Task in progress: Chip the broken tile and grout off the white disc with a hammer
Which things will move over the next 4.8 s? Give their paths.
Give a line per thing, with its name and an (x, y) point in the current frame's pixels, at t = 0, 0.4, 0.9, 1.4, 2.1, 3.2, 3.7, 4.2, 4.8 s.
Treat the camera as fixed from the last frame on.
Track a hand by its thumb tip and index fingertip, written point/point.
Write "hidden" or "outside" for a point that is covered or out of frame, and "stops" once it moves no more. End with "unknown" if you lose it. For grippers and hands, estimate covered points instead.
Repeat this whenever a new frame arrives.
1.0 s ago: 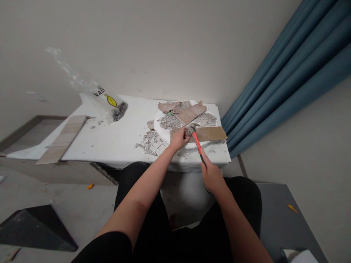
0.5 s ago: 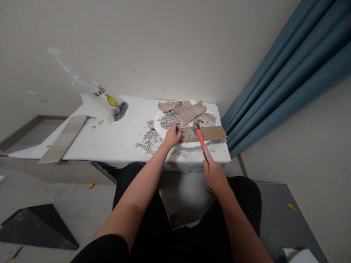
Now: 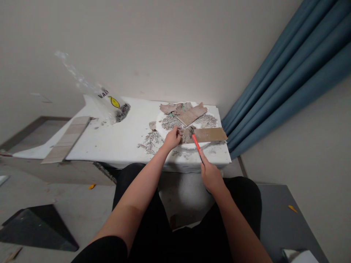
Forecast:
claw hammer with orange and black handle: (201, 155) (200, 156) (201, 158) (205, 159) (212, 157) (212, 156) (206, 152) stops
left hand: (178, 136)/(182, 129) (176, 136)/(179, 130) (159, 141)/(158, 140) (165, 142)/(163, 137) (189, 135)/(188, 135) (191, 136)/(190, 137) (191, 138)/(191, 130) stops
right hand: (202, 163)/(201, 149) (201, 166)/(201, 151) (202, 166)/(202, 152) (205, 167)/(206, 154) (212, 165)/(212, 152) (212, 164)/(212, 151) (207, 160)/(206, 146) stops

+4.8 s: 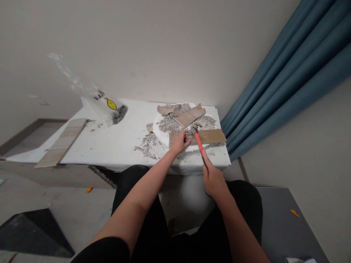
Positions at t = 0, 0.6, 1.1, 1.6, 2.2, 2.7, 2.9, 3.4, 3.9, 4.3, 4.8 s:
claw hammer with orange and black handle: (203, 156) (202, 157) (202, 161) (203, 160) (216, 161) (202, 162) (208, 159) stops
left hand: (189, 141)/(189, 132) (178, 133)/(178, 125) (154, 137)/(154, 135) (160, 154)/(156, 152) (156, 144)/(154, 142) (181, 130)/(180, 130) (183, 131)/(181, 131) (185, 133)/(184, 133) (190, 137)/(189, 137) stops
right hand: (203, 166)/(203, 150) (203, 167)/(202, 151) (204, 170)/(203, 155) (203, 168)/(203, 155) (212, 163)/(217, 151) (201, 166)/(203, 154) (206, 164)/(209, 152) (207, 163)/(212, 152) (205, 164)/(209, 153) stops

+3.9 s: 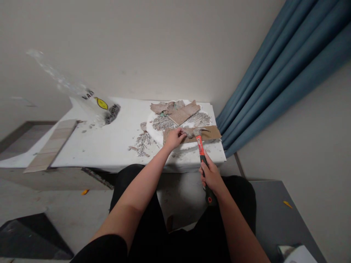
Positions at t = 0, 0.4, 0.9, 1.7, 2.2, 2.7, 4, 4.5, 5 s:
claw hammer with orange and black handle: (203, 158) (203, 158) (203, 158) (199, 151) (198, 153) (207, 155) stops
left hand: (185, 135)/(184, 135) (185, 135)/(184, 135) (186, 135)/(185, 136) (186, 138)/(185, 131) (173, 129)/(172, 121) (148, 144)/(147, 143) (152, 142)/(148, 141) (151, 143)/(149, 142) (150, 127)/(149, 123)
right hand: (200, 162)/(204, 150) (200, 162)/(204, 151) (200, 162)/(204, 151) (199, 161)/(198, 146) (199, 163)/(198, 148) (206, 162)/(208, 150) stops

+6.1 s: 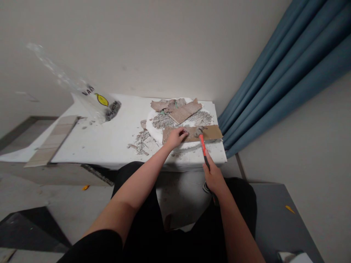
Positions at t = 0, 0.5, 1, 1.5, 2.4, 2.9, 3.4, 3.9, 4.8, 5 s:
claw hammer with orange and black handle: (205, 156) (206, 155) (200, 152) (200, 152) (199, 152) (198, 156) (209, 157) stops
left hand: (187, 134)/(186, 136) (187, 135)/(186, 137) (187, 137)/(187, 127) (187, 137)/(187, 127) (185, 136)/(183, 126) (170, 129)/(170, 123) (144, 145)/(142, 143) (150, 147)/(145, 143) (188, 134)/(187, 136) (188, 134)/(187, 136)
right hand: (204, 164)/(206, 150) (205, 164)/(206, 150) (201, 163)/(201, 147) (201, 163)/(200, 147) (200, 164)/(200, 148) (198, 166)/(198, 151) (207, 164)/(211, 151) (205, 164)/(210, 150) (205, 165)/(208, 151) (205, 165)/(207, 151)

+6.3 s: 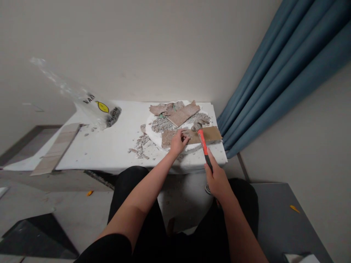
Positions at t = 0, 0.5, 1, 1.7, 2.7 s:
claw hammer with orange and black handle: (206, 155) (202, 154) (199, 154) (196, 158) (212, 161)
left hand: (189, 139)/(187, 131) (188, 139)/(186, 132) (188, 139)/(186, 131) (179, 136)/(178, 128) (141, 147)/(139, 148)
right hand: (206, 165)/(207, 149) (204, 164)/(203, 148) (202, 165)/(201, 148) (197, 168)/(196, 153) (209, 158)/(212, 155)

